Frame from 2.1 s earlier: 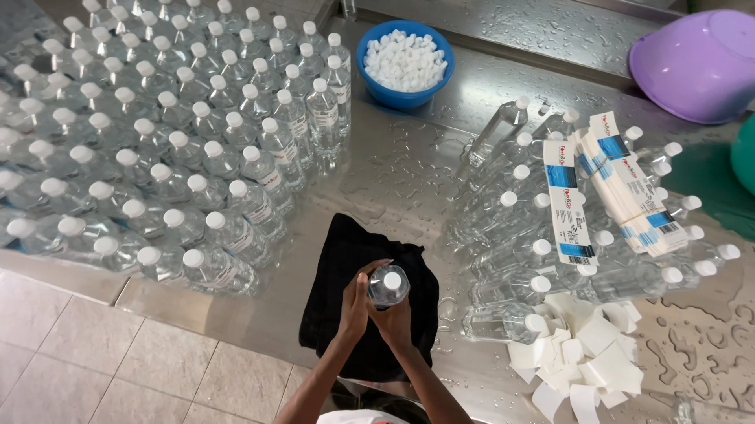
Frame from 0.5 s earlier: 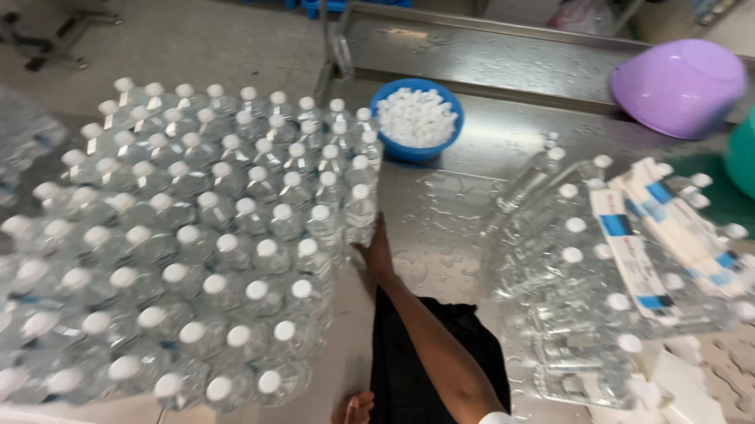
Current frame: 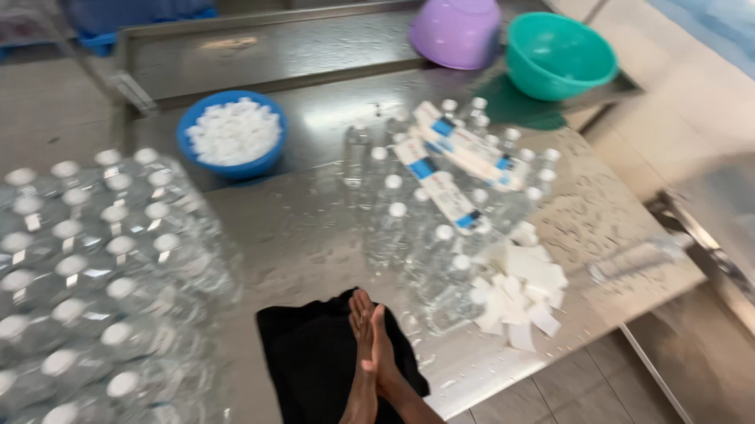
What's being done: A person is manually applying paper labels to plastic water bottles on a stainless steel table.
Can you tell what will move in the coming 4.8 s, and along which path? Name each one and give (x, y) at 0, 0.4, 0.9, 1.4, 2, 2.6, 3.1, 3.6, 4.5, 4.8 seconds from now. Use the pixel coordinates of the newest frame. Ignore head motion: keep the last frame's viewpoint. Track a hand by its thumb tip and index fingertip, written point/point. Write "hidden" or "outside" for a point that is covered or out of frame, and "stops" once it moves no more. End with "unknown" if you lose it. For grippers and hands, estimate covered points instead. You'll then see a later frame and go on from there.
clear water bottle with white cap: (387, 238) (387, 238) (387, 244) (343, 331) (359, 362) stops
white and blue bottle label: hidden (454, 185) (448, 189) (465, 193) (422, 294) (383, 335) (335, 361) (344, 406) (421, 382) (440, 361)
left hand: (370, 369)/(371, 334) (396, 259)/(364, 231) (410, 247)/(378, 216) (338, 321)/(311, 309) (367, 347)/(322, 340) (341, 374)/(335, 352) (318, 398)/(314, 380) (346, 394)/(345, 384) (410, 364)/(403, 349) (424, 357)/(415, 344)
right hand: (373, 329)/(360, 304) (468, 288)/(453, 268) (473, 237)/(472, 234) (500, 219)/(494, 211) (450, 278)/(447, 250) (442, 299)/(446, 269) (397, 375)/(400, 346) (355, 415)/(356, 370) (434, 377)/(435, 346) (454, 353)/(456, 337)

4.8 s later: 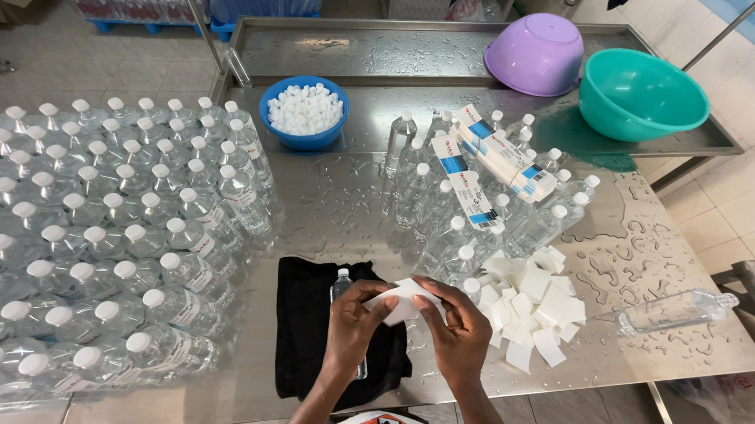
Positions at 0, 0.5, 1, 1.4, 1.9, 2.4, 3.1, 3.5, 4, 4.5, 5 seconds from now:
white and blue bottle label: (401, 300) (393, 291) (363, 323) (341, 331) (365, 358) (354, 368) (435, 373) (412, 346) (405, 375) (392, 364) (377, 370)
white label backing paper: hidden hidden hidden hidden (408, 324) (406, 348) (547, 327) (553, 284) hidden hidden hidden
left hand: (395, 306)/(393, 298) (394, 307)/(389, 296) (366, 315)/(369, 324) (347, 333)/(349, 336) (332, 381)/(328, 383) (330, 380)/(320, 386) (414, 378)/(411, 389) (400, 359)/(389, 360) (404, 367)/(410, 360) (381, 355)/(387, 340) (369, 362)/(377, 354)
right hand: (421, 307)/(426, 293) (410, 307)/(408, 288) (375, 323)/(373, 306) (367, 335)/(366, 321) (426, 324)/(417, 313) (401, 353)/(411, 328) (549, 327)/(555, 321) (551, 294)/(558, 287) (417, 369)/(418, 370) (394, 352)/(391, 355) (381, 367)/(375, 360)

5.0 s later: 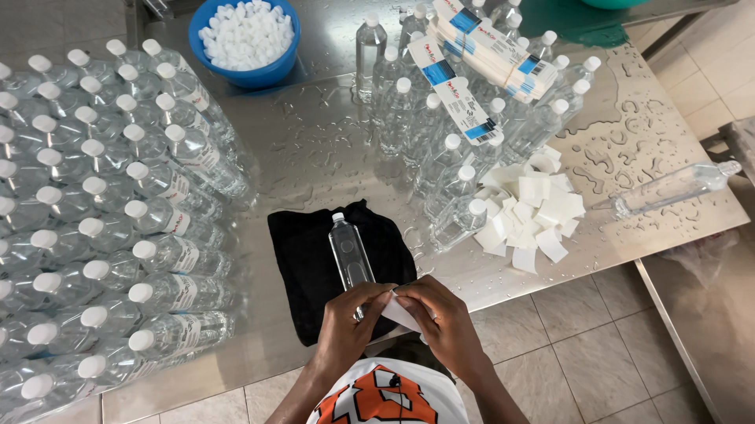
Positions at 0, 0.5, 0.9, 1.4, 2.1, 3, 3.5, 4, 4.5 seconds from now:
white and blue bottle label: (399, 311) (469, 300) (628, 341) (594, 258) (416, 250) (345, 270) (345, 247) stops
white label backing paper: hidden (420, 267) (509, 274) (543, 192) hidden hidden hidden hidden hidden
left hand: (389, 305)/(396, 295) (394, 256)/(404, 262) (491, 256)/(494, 261) (536, 210)/(521, 197) (404, 281)/(402, 258) (321, 278)/(328, 278) (319, 250)/(327, 251) stops
right hand: (403, 308)/(395, 301) (496, 311)/(479, 300) (654, 346)/(636, 334) (622, 262)/(609, 255) (427, 287)/(420, 269) (373, 263)/(376, 260) (369, 238)/(371, 240) stops

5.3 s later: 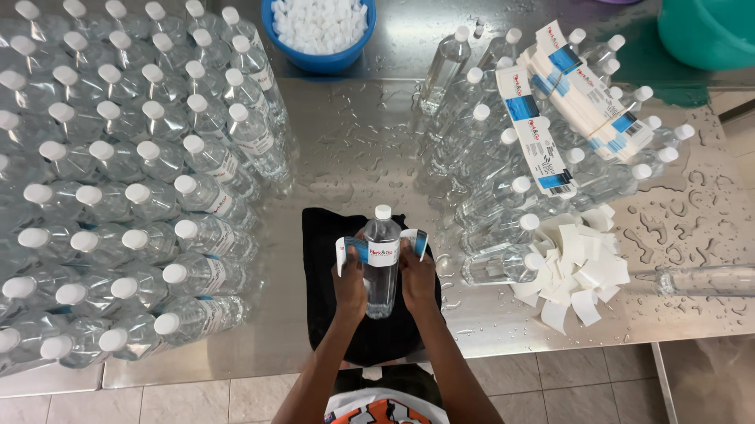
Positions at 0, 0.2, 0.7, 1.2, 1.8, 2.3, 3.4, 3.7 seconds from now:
clear water bottle with white cap: (381, 265) (382, 252) (382, 270) (379, 276) (376, 277) (379, 282) (386, 298) (376, 287)
white and blue bottle label: (381, 252) (383, 250) (372, 284) (360, 288) (359, 288) (368, 295) (386, 316) (373, 303)
left hand: (357, 248)/(362, 237) (358, 246)/(368, 226) (362, 275)/(366, 248) (384, 310)/(366, 253) (389, 301)/(364, 256) (376, 300)/(358, 294) (355, 286)/(389, 274) (352, 272)/(386, 264)
right hand: (403, 246)/(398, 252) (407, 234)/(401, 232) (416, 255)/(428, 244) (409, 317)/(416, 283) (416, 271)/(396, 244) (430, 258)/(397, 236) (355, 307)/(384, 268) (355, 303)/(377, 267)

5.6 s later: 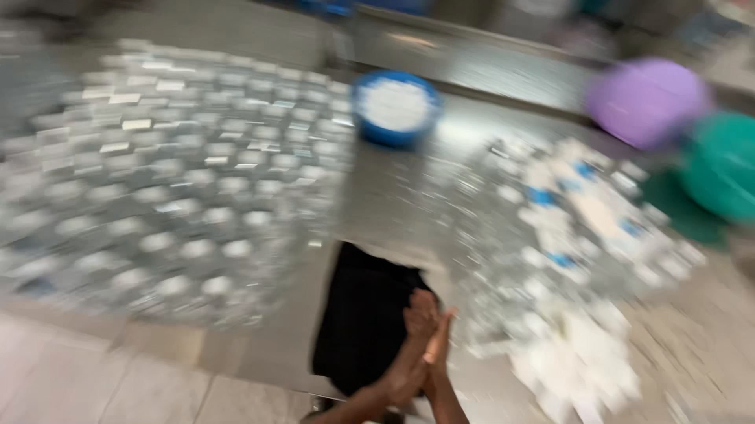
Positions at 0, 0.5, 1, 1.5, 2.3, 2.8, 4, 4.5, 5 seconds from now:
clear water bottle with white cap: (526, 342) (526, 342) (503, 337) (399, 315) stops
white and blue bottle label: hidden (572, 226) (572, 226) (575, 226) (515, 300) (455, 285) (395, 329) (444, 341) (503, 409)
white label backing paper: hidden hidden hidden hidden hidden hidden hidden (490, 330) (530, 402)
left hand: (436, 356)/(444, 318) (533, 375)/(508, 317) (528, 355)/(488, 312) (418, 289)/(392, 278) (470, 310)/(467, 267) (399, 307)/(405, 288) (396, 324)/(399, 319) (420, 347)/(425, 339) (489, 397)/(477, 394)
right hand: (444, 314)/(430, 292) (554, 404)/(538, 387) (579, 284)/(574, 279) (571, 260)/(573, 255) (549, 306)/(560, 279) (534, 287)/(544, 274) (399, 338)/(404, 317) (508, 344)/(506, 333) (553, 404)/(516, 369)

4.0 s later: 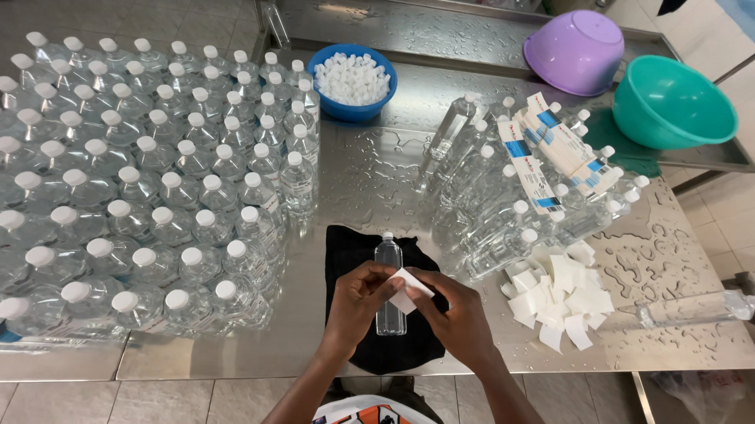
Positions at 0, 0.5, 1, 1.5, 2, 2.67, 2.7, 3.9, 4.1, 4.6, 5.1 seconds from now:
white and blue bottle label: (407, 290) (447, 291) (510, 333) (578, 340) (557, 334) (554, 324) (552, 322) (663, 341) (635, 311) (489, 274) (389, 284)
white label backing paper: hidden (480, 271) (525, 322) (596, 322) (603, 287) hidden hidden hidden hidden hidden hidden
left hand: (401, 288)/(402, 283) (424, 303)/(426, 296) (495, 327)/(484, 329) (545, 370)/(538, 369) (532, 341)/(520, 341) (549, 317)/(531, 292) (546, 314)/(532, 294) (579, 274)/(563, 261) (598, 318)/(596, 314) (471, 314)/(449, 289) (381, 291)/(384, 283)
right hand: (411, 298)/(408, 279) (498, 278)/(493, 270) (545, 318)/(506, 300) (590, 333)/(579, 349) (599, 289)/(596, 294) (544, 335)/(542, 336) (544, 333)/(542, 334) (663, 359)/(654, 349) (639, 327)/(630, 322) (473, 317)/(473, 291) (417, 321)/(401, 312)

